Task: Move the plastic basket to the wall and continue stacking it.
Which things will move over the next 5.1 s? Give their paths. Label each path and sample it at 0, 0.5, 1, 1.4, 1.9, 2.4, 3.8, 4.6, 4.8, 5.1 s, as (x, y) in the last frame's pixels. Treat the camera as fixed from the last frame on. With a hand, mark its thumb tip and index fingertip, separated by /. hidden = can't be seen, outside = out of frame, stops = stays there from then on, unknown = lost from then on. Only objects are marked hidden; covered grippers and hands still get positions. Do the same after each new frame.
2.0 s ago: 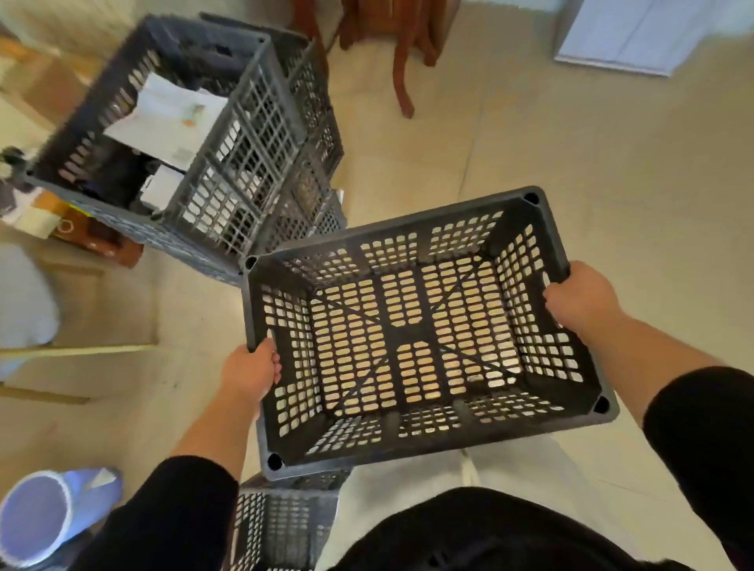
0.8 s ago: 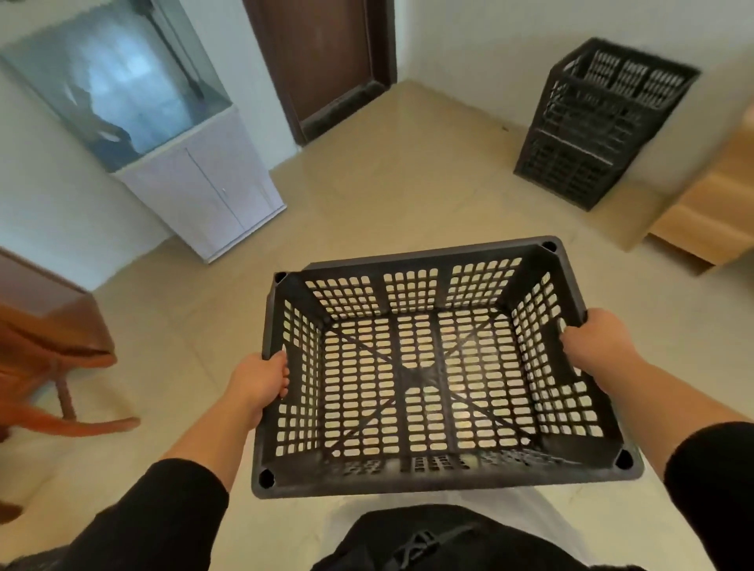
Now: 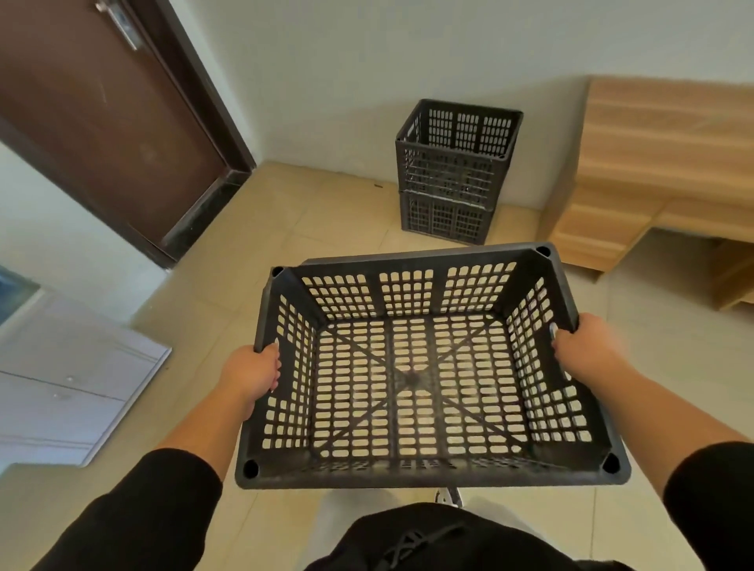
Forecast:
black plastic basket: (424, 371) (419, 230) (446, 150) (453, 106) (457, 74) (469, 66) (466, 74) (467, 72) (467, 66) (463, 57)
left hand: (274, 347)/(279, 364) (314, 201)/(316, 214) (363, 118)/(363, 131) (376, 79)/(375, 92) (394, 50)/(393, 62) (408, 50)/(406, 60) (409, 58)/(407, 63) (410, 57)/(403, 64) (412, 55)/(405, 49) (439, 48)/(441, 44)
right hand: (553, 331)/(563, 331) (529, 209)/(534, 215) (541, 135)/(541, 144) (537, 86)/(538, 95) (529, 58)/(536, 69) (537, 47)/(541, 57) (530, 63)/(535, 67) (528, 63)/(538, 65) (522, 58)/(544, 56) (503, 49)/(523, 48)

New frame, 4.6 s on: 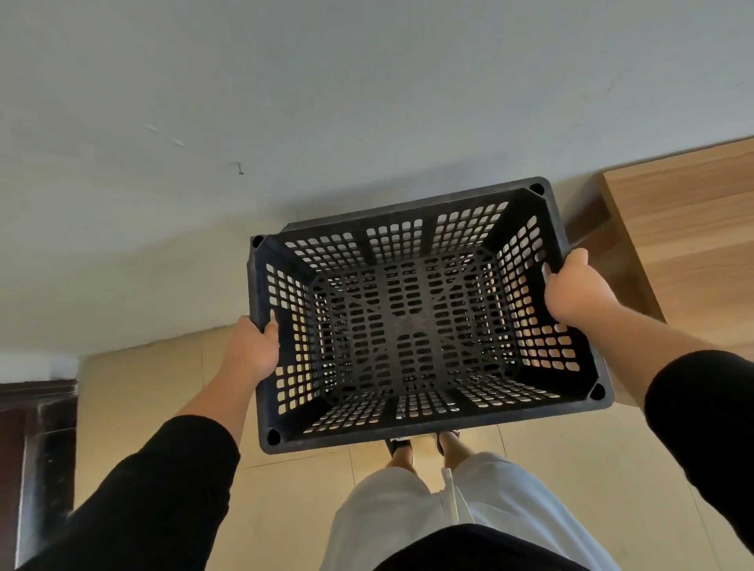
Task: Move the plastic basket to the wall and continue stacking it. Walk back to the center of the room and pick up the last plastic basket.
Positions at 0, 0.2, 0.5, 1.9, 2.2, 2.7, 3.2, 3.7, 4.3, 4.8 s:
black plastic basket: (418, 316) (417, 313) (433, 293) stops
left hand: (271, 320)/(261, 328) (278, 336)/(249, 312) (347, 337)/(335, 296) outside outside outside unknown
right hand: (549, 279)/(566, 267) (542, 287)/(581, 258) (523, 332)/(554, 291) outside outside outside unknown

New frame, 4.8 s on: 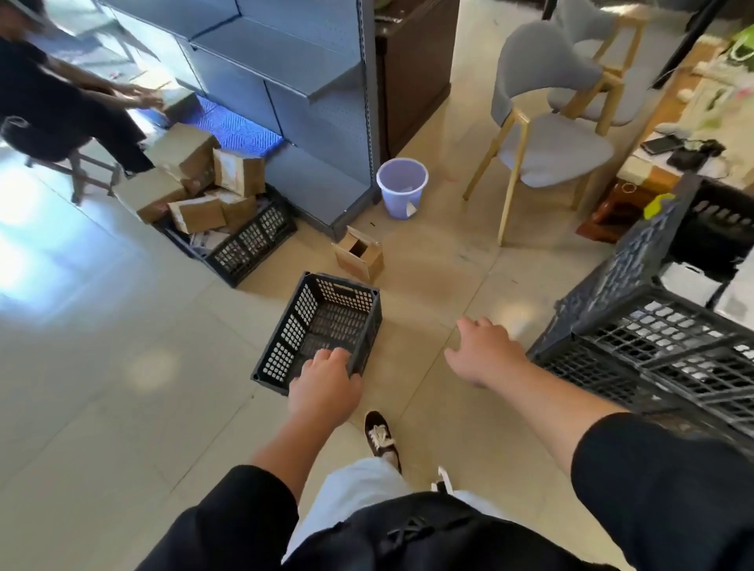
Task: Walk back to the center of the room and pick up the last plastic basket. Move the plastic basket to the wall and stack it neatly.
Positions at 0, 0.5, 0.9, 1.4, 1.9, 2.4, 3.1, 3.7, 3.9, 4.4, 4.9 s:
black plastic basket: (320, 333) (320, 333) (320, 333) (320, 333) (320, 333) (322, 342) (302, 324) (221, 345) (194, 385) outside outside
left hand: (357, 372)/(348, 355) (299, 275)/(292, 271) (269, 292)/(261, 297) (287, 337)/(278, 348) (297, 377)/(289, 392) (289, 394)/(294, 396) (243, 407)/(259, 407) (183, 489)/(211, 474) (192, 552)/(220, 523) outside outside
right hand: (448, 345)/(459, 324) (384, 246)/(391, 235) (325, 222)/(328, 216) (322, 252)/(323, 248) (336, 280)/(339, 273) (338, 284)/(340, 281) (300, 246)/(304, 243) (167, 248)/(173, 245) (111, 294)/(116, 290) outside/(13, 565) outside

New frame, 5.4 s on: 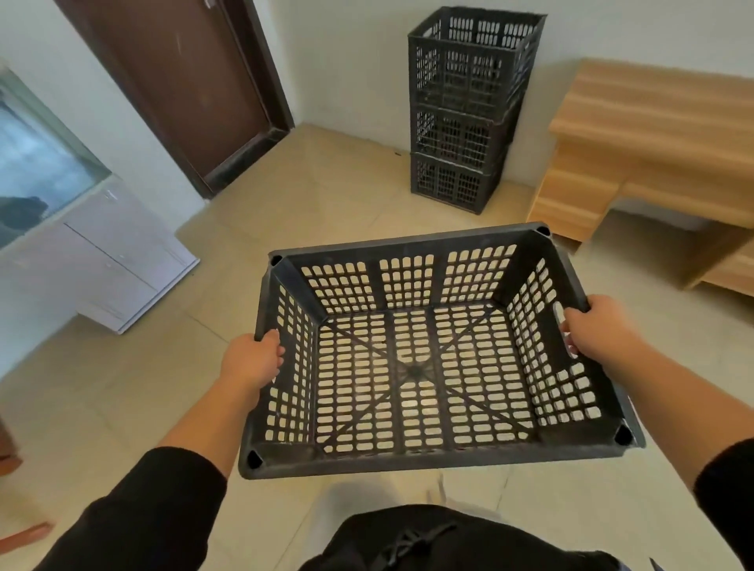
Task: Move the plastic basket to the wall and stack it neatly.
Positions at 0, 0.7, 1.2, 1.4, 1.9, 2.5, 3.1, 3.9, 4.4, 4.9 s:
black plastic basket: (424, 359) (386, 169) (407, 78) (411, 45) outside outside outside stops
left hand: (272, 331)/(281, 349) (294, 140)/(297, 155) (323, 57)/(326, 68) (331, 26)/(333, 31) outside outside outside outside stops
right hand: (563, 311)/(563, 319) (489, 151)/(486, 161) (497, 53)/(497, 62) (496, 24)/(497, 32) outside outside outside outside outside outside

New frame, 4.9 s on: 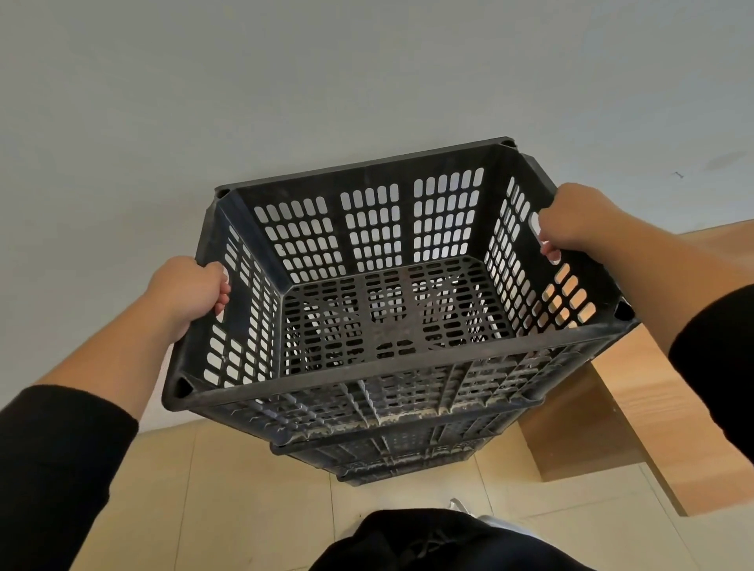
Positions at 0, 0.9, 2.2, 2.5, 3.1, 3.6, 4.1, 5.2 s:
black plastic basket: (386, 294) (386, 304) (392, 313) (394, 316) (399, 310) (402, 299) (398, 312) (397, 305)
left hand: (214, 271)/(225, 291) (210, 280)/(219, 300) (211, 276)/(223, 300) (210, 279)/(225, 304) (392, 315)/(364, 285) (388, 321)/(374, 283) (285, 250)/(266, 214) (265, 253)/(240, 216)
right hand: (547, 227)/(554, 241) (548, 234)/(551, 247) (552, 223)/(559, 221) (554, 233)/(565, 217) (412, 310)/(421, 309) (417, 311)/(419, 307) (479, 203)/(490, 161) (500, 224)/(520, 166)

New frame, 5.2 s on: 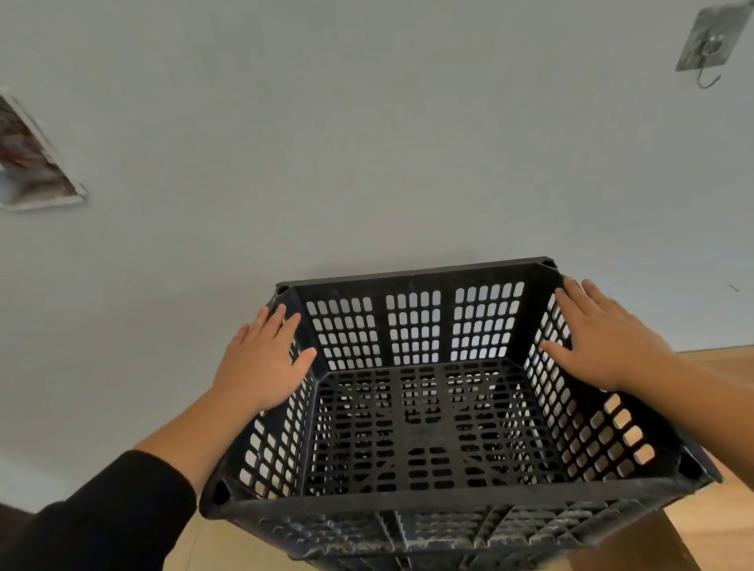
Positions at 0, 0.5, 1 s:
left hand: (313, 341)/(295, 304) (396, 299)/(379, 259) (388, 315)/(377, 268)
right hand: (540, 334)/(560, 280) (430, 301)/(431, 257) (434, 312)/(431, 262)

